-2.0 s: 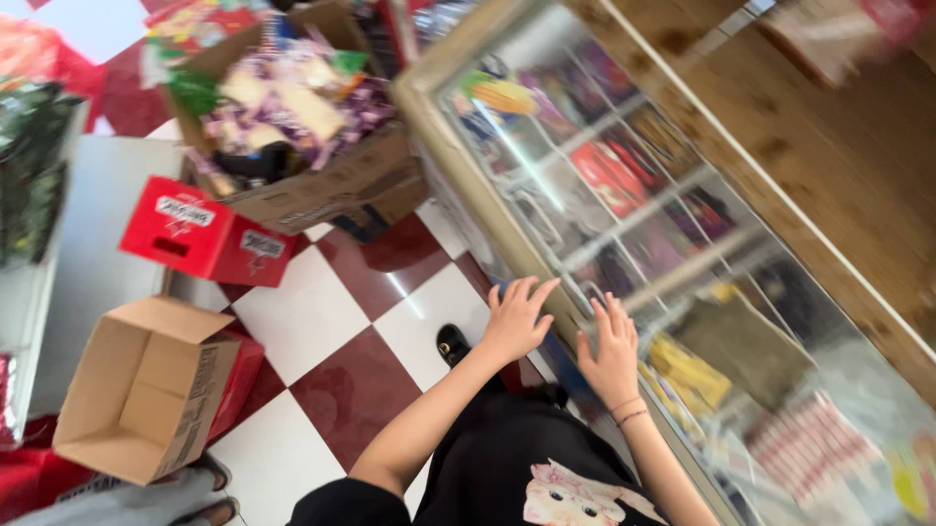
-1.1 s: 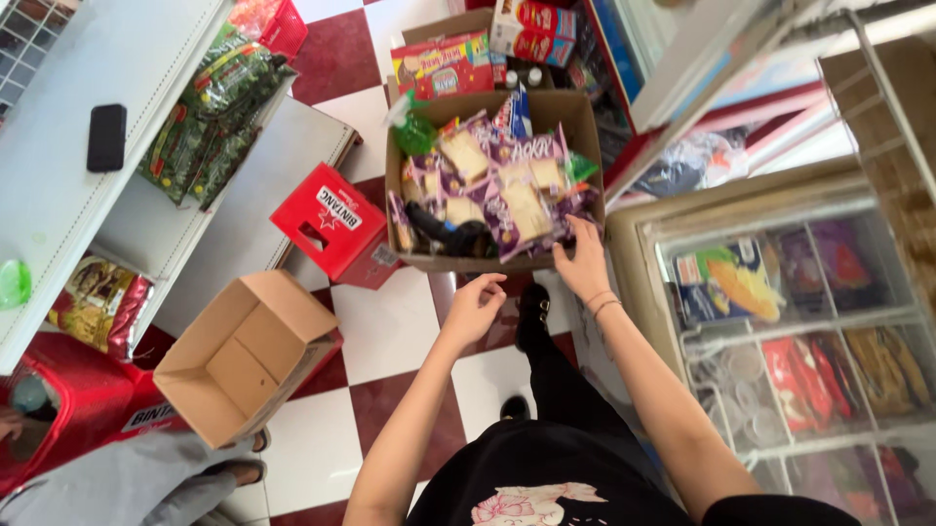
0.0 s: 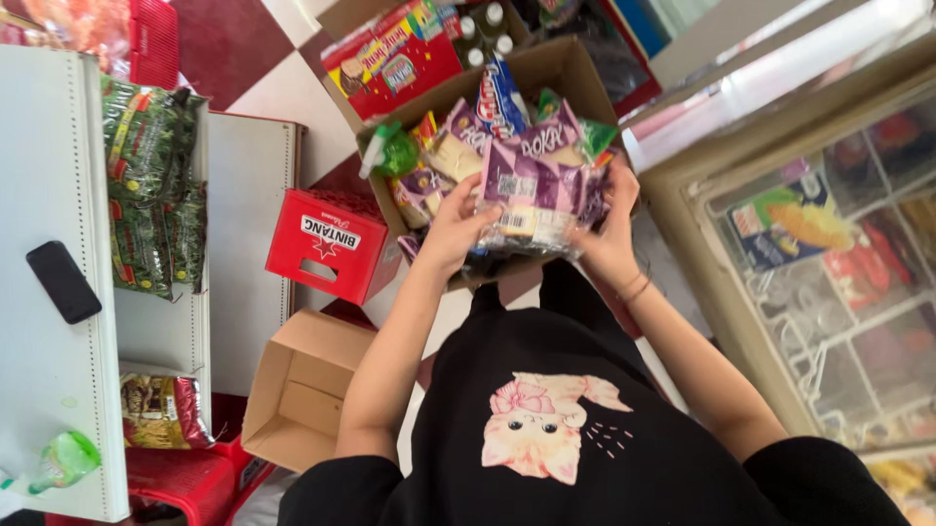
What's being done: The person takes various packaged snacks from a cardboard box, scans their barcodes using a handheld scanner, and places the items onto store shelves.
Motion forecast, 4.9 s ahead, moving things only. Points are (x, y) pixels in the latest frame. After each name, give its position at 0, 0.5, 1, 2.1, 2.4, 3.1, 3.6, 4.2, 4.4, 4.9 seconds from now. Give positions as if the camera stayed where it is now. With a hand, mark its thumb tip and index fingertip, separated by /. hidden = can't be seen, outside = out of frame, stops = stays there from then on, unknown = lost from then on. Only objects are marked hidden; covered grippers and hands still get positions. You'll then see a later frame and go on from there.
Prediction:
black handheld barcode scanner: (481, 263) (490, 247) (501, 212) (662, 238) (720, 231) (855, 294) outside outside outside outside
purple Aoka bread pack: (538, 200) (593, 211) (626, 217) (845, 323) (862, 341) outside outside outside hidden hidden
left hand: (500, 209)/(494, 172) (464, 261)/(475, 227) (505, 259)/(495, 217) (669, 302)/(707, 264) (722, 296)/(753, 259) (874, 391)/outside outside outside outside outside
right hand: (560, 229)/(610, 165) (604, 229)/(607, 205) (631, 235)/(640, 210) (758, 323)/(779, 315) (776, 356)/(803, 339) outside outside outside outside outside

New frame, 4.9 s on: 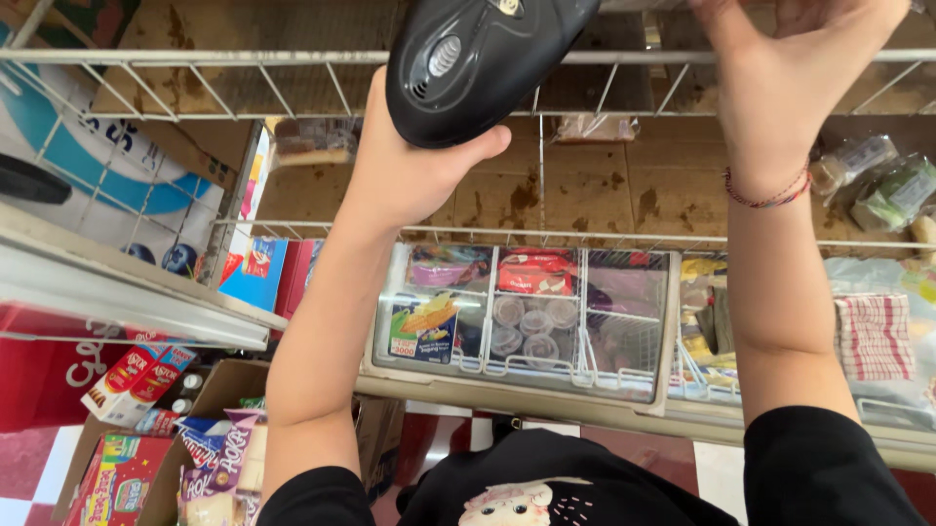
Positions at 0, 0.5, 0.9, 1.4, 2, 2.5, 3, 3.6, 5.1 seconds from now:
black handheld barcode scanner: (483, 58) (526, 101) (562, 112) (357, 261) (249, 493) (246, 474) (205, 487) (229, 455) (414, 370)
purple Aoka bread pack: (598, 91) (609, 52) (608, 65) hidden hidden hidden hidden hidden hidden
purple Aoka bread pack: (246, 453) (246, 453) (246, 453) (246, 453) (246, 453) (239, 444) (124, 466) (309, 394) (452, 327)
left hand: (506, 131)/(461, 56) (513, 168)/(510, 88) (532, 191)/(538, 71) (393, 309)/(372, 284) (279, 491)/(275, 492) (270, 476)/(266, 473) (232, 504)/(225, 470) (250, 502)/(258, 444) (442, 412)/(436, 367)
right hand: (703, 27)/outside (664, 71)/(714, 10) (683, 93)/(687, 76) unknown

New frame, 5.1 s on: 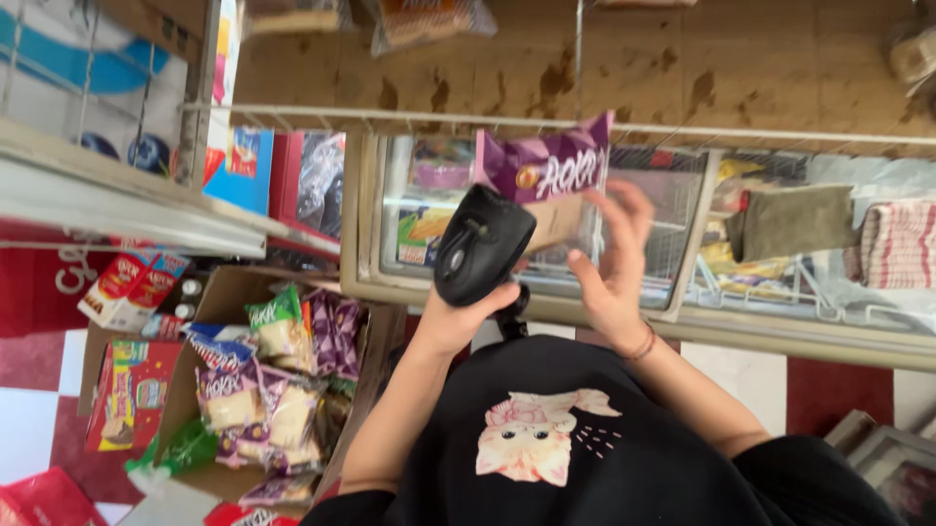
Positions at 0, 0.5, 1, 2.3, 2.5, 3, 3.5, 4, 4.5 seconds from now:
black handheld barcode scanner: (483, 248) (585, 184) outside (537, 94) (457, 220) (336, 368) (314, 334) (311, 329) (273, 340)
purple Aoka bread pack: (544, 187) (725, 27) outside outside stops
green Aoka bread pack: (281, 330) (281, 330) (281, 330) (281, 330) (281, 330) (281, 330) (337, 296) (319, 314) (300, 318)
left hand: (518, 288)/(507, 244) (634, 242)/(573, 93) (672, 7)/outside (560, 142)/(536, 100) (489, 244)/(473, 237) (363, 362)/(357, 362) (334, 339)/(326, 337) (333, 337)/(324, 328) (297, 360)/(301, 317)
right hand: (573, 254)/(590, 197) (773, 132)/(828, 5) outside outside (546, 132)/(557, 121) (374, 303)/(366, 274) (361, 301)/(374, 284) (349, 329)/(352, 324) (336, 305)/(336, 267)

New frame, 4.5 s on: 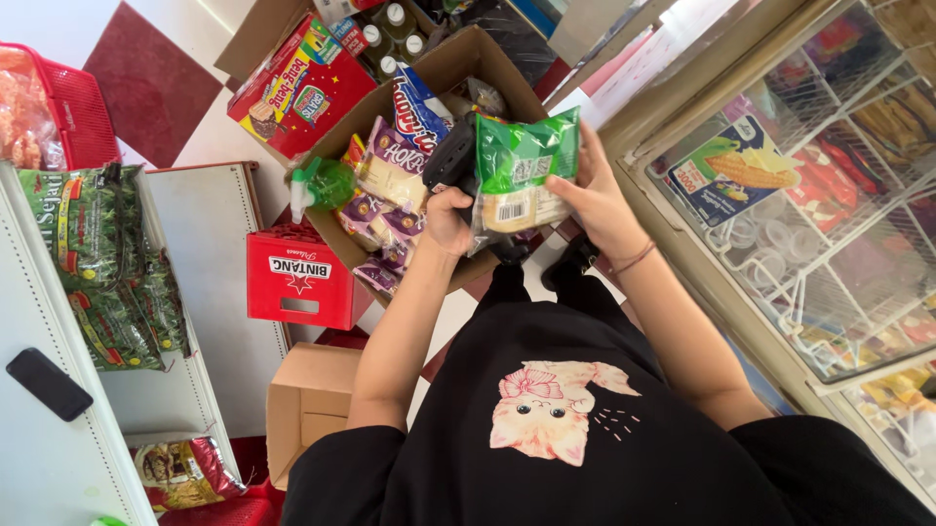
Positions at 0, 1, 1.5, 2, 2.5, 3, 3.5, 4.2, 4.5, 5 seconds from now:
black handheld barcode scanner: (453, 161) (528, 195) (577, 194) (523, 220) (611, 208) (817, 224) outside outside outside outside
green Aoka bread pack: (524, 172) (613, 135) (596, 115) (597, 181) (709, 202) outside outside outside outside outside
left hand: (468, 200)/(492, 157) (541, 225)/(534, 211) (593, 242)/(593, 190) (540, 253)/(550, 207) (614, 256)/(639, 211) (806, 277)/(836, 232) outside outside outside outside
right hand: (550, 179)/(569, 133) (627, 157)/(624, 138) (641, 174)/(611, 135) (635, 201)/(669, 154) (712, 240)/(731, 199) (934, 278)/outside outside outside outside outside

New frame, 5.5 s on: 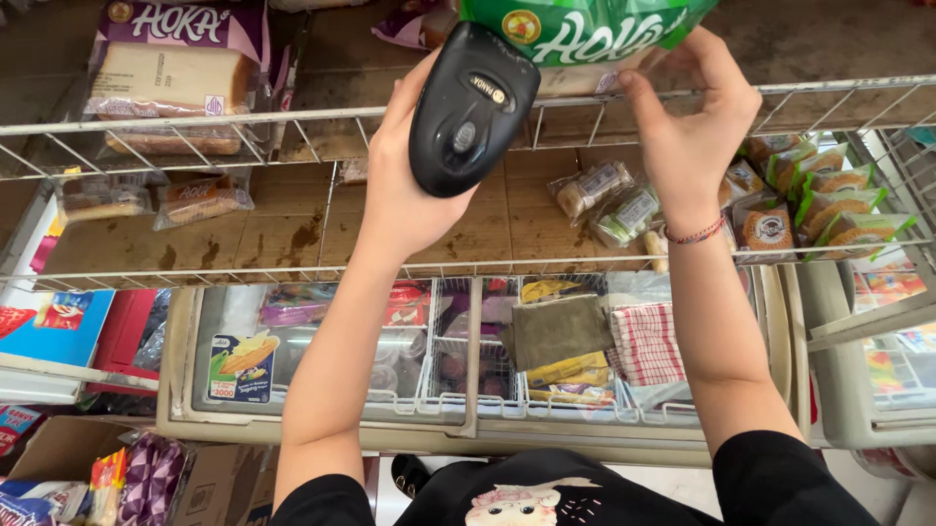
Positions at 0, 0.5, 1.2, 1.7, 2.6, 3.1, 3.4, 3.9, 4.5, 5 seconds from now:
black handheld barcode scanner: (469, 110) (488, 101) (413, 192) (264, 440) outside (137, 494) (107, 504) (19, 510) (112, 478) (177, 455)
green Aoka bread pack: (585, 32) (561, 52) (535, 84) hidden hidden hidden hidden hidden hidden hidden
red and yellow Aoka bread pack: (107, 485) (107, 485) (107, 485) (107, 485) (107, 485) (140, 459) (47, 481) (36, 474) (134, 403) (205, 400)
left hand: (485, 151)/(479, 89) (495, 147)/(487, 107) (439, 230)/(415, 193) (295, 447)/(286, 445) (140, 524)/(130, 525) (153, 498)/(146, 498) (123, 515)/(130, 492) (37, 525)/(60, 479) (123, 498)/(125, 486) (185, 479)/(181, 449)
right hand: (629, 73)/(668, 32) (634, 88)/(631, 70) (585, 178)/(588, 159) (317, 391)/(307, 385) (185, 465)/(195, 449) (190, 463)/(198, 464) (115, 477)/(110, 475) (98, 447)/(100, 422) (186, 405)/(192, 379) (242, 424)/(251, 396)

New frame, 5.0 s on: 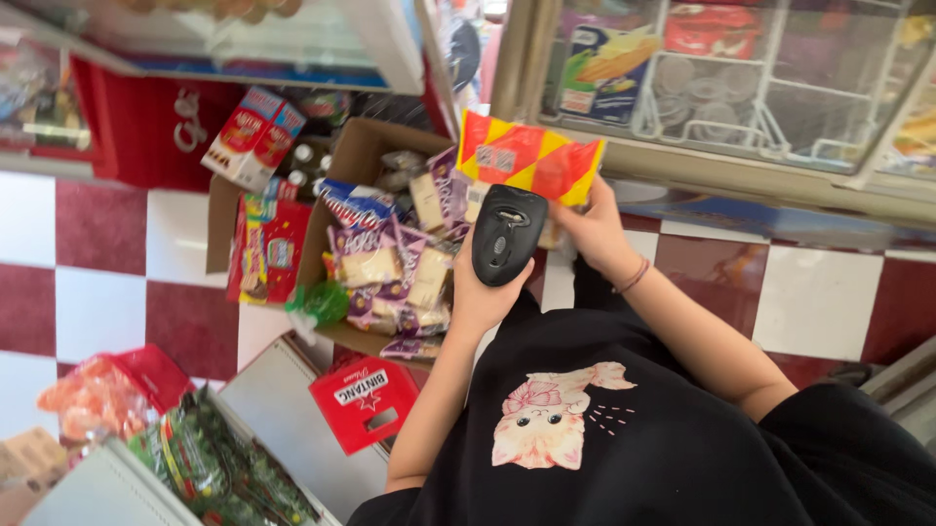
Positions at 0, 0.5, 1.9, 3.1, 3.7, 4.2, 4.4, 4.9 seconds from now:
black handheld barcode scanner: (506, 234) (670, 161) (919, 42) outside outside (778, 102) (656, 208) (519, 294)
red and yellow Aoka bread pack: (526, 168) (749, 73) outside outside outside outside hidden hidden
left hand: (527, 259)/(507, 227) (706, 207)/(702, 144) (929, 96)/(926, 53) outside outside (812, 125)/(790, 116) (693, 216)/(681, 211) (550, 292)/(539, 291)
right hand: (548, 201)/(552, 167) (760, 154)/(726, 124) outside outside outside (924, 40)/(931, 10) (759, 129)/(750, 109) (551, 230)/(540, 222)

